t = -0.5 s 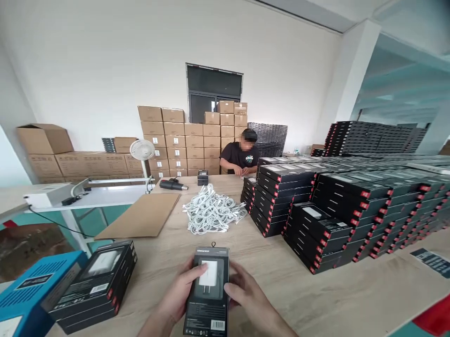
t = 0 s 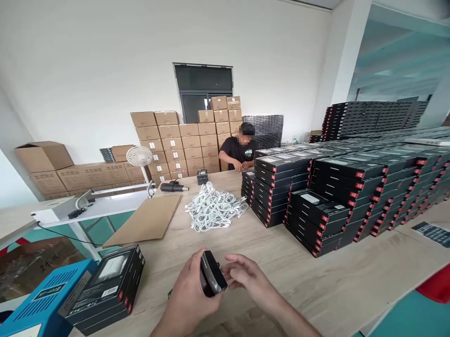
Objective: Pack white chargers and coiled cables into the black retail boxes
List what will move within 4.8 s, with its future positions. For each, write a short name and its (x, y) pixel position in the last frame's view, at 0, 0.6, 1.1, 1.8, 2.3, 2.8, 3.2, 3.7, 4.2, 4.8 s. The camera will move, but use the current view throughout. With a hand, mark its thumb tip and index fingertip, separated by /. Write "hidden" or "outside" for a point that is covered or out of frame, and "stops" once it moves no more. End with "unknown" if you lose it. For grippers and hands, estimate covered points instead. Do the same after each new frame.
black retail charger box: (210, 276) (216, 287) (195, 284) (161, 298) stops
clear plastic tray with white charger: hidden hidden hidden (217, 269) (222, 277) (226, 281) (231, 286) stops
coiled white cable: hidden hidden hidden hidden (234, 210) (243, 197) (213, 242) (221, 249) (224, 254) (219, 246)
left hand: (216, 286)/(207, 250) (217, 308)/(221, 260) (211, 284)/(209, 253) (209, 264)/(211, 247) (219, 273)/(223, 257) (222, 276)/(227, 263) (211, 248)/(214, 253) (217, 251)/(222, 256) (218, 256)/(214, 277) (214, 251)/(213, 272)
right hand: (228, 278)/(222, 262) (227, 284)/(220, 274) (214, 268)/(217, 274) (224, 234)/(225, 235) (239, 204)/(236, 206) (249, 191)/(247, 192) (223, 220)/(223, 222) (220, 235)/(216, 241) (218, 234)/(216, 243) (225, 229)/(223, 233)

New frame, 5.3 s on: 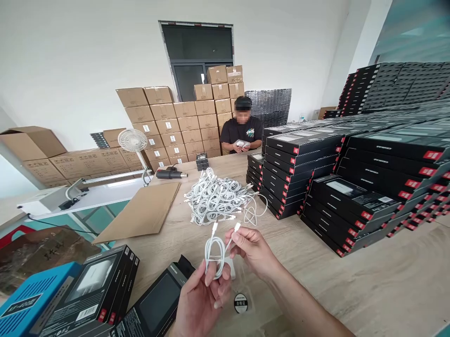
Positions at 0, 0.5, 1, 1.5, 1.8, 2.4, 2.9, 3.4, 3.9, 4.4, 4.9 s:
clear plastic tray with white charger: (236, 288) (236, 288) (236, 288) (236, 288) (236, 288) (236, 288) (236, 288) (236, 288) (237, 287) (236, 263) (230, 253)
coiled white cable: (215, 255) (218, 254) (213, 255) (210, 266) (198, 260) (207, 263) (204, 265) (213, 273) (257, 275) (252, 267) (230, 272)
left hand: (210, 259)/(208, 284) (209, 255)/(210, 282) (205, 252)/(206, 281) (203, 255)/(206, 282) (196, 257)/(204, 267) (214, 264)/(211, 274) (212, 270)/(209, 272) (214, 276)/(220, 276) (217, 288)/(208, 300) (227, 278)/(221, 284) (225, 269)/(219, 270)
right hand: (232, 234)/(226, 238) (229, 236)/(225, 239) (223, 254)/(219, 264) (215, 250)/(208, 251) (227, 261)/(227, 260) (222, 251)/(221, 256) (201, 261)/(209, 268) (212, 261)/(216, 245) (267, 226)/(269, 256) (254, 248)/(257, 243) (235, 263)/(235, 235)

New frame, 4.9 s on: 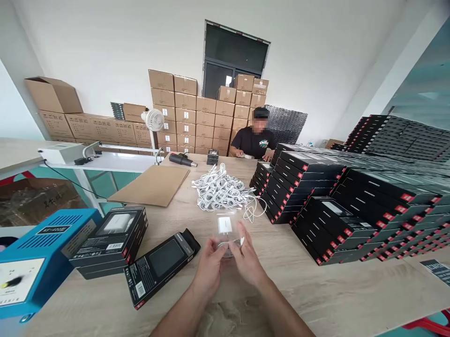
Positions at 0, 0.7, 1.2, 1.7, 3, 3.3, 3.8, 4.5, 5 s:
clear plastic tray with white charger: (227, 238) (223, 237) (216, 234) (210, 233) (215, 237) (213, 237) (216, 241) (214, 241) (217, 246)
coiled white cable: (229, 247) (229, 249) (222, 246) (218, 245) (222, 249) (220, 248) (223, 253) (218, 256) (221, 262)
left hand: (230, 241)/(221, 244) (222, 242)/(209, 245) (220, 241)/(208, 240) (217, 237)/(214, 223) (216, 242)/(216, 224) (213, 241)/(214, 223) (219, 243)/(219, 226) (216, 244)/(214, 223) (218, 249)/(220, 229)
right hand: (234, 242)/(236, 222) (230, 243)/(233, 234) (227, 243)/(226, 231) (232, 237)/(231, 234) (238, 234)/(243, 235) (240, 233)/(244, 235) (228, 229)/(232, 231) (226, 228)/(220, 233) (227, 234)/(222, 232)

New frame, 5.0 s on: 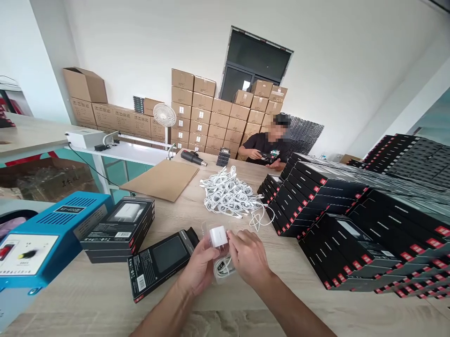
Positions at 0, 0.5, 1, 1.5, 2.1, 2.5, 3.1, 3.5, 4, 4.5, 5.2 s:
black retail charger box: (162, 262) (162, 262) (162, 262) (162, 262) (162, 262) (162, 262) (162, 262) (162, 262) (178, 258) (188, 245) (231, 251)
clear plastic tray with white charger: (220, 249) (221, 252) (220, 252) (223, 253) (223, 257) (223, 257) (220, 251) (227, 270) (232, 231) (231, 230) (245, 237)
coiled white cable: (224, 267) (224, 269) (222, 268) (226, 269) (227, 273) (226, 272) (223, 267) (224, 288) (222, 237) (219, 234) (232, 250)
left hand: (224, 253)/(226, 232) (224, 257)/(228, 236) (221, 256)/(224, 233) (223, 260)/(227, 233) (224, 261)/(228, 236) (224, 262)/(227, 234) (213, 257)/(225, 233) (225, 264)/(231, 246) (189, 261)/(192, 233) (203, 252)/(206, 219) (222, 267)/(229, 221)
right hand: (232, 238)/(228, 235) (234, 246)/(228, 234) (233, 259)/(228, 232) (240, 262)/(230, 234) (239, 253)/(231, 238) (238, 256)/(230, 236) (240, 255)/(236, 240) (240, 240)/(236, 229) (251, 226)/(250, 221) (253, 232)/(250, 221) (245, 255)/(238, 237)

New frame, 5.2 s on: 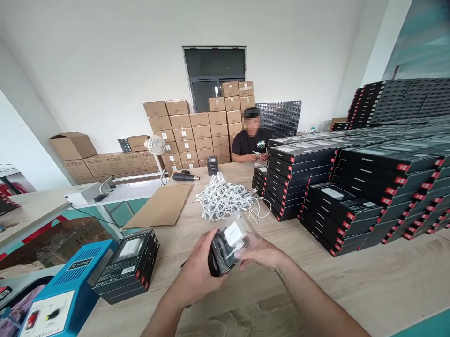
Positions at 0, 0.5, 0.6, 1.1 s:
clear plastic tray with white charger: (233, 238) (216, 255) (214, 259) (222, 263)
left hand: (221, 272)/(218, 228) (213, 254)/(192, 235) (205, 252)/(192, 233) (207, 253)/(213, 249)
right hand: (234, 254)/(229, 240) (230, 225)/(222, 227) (229, 227)/(223, 224) (237, 245)/(233, 248)

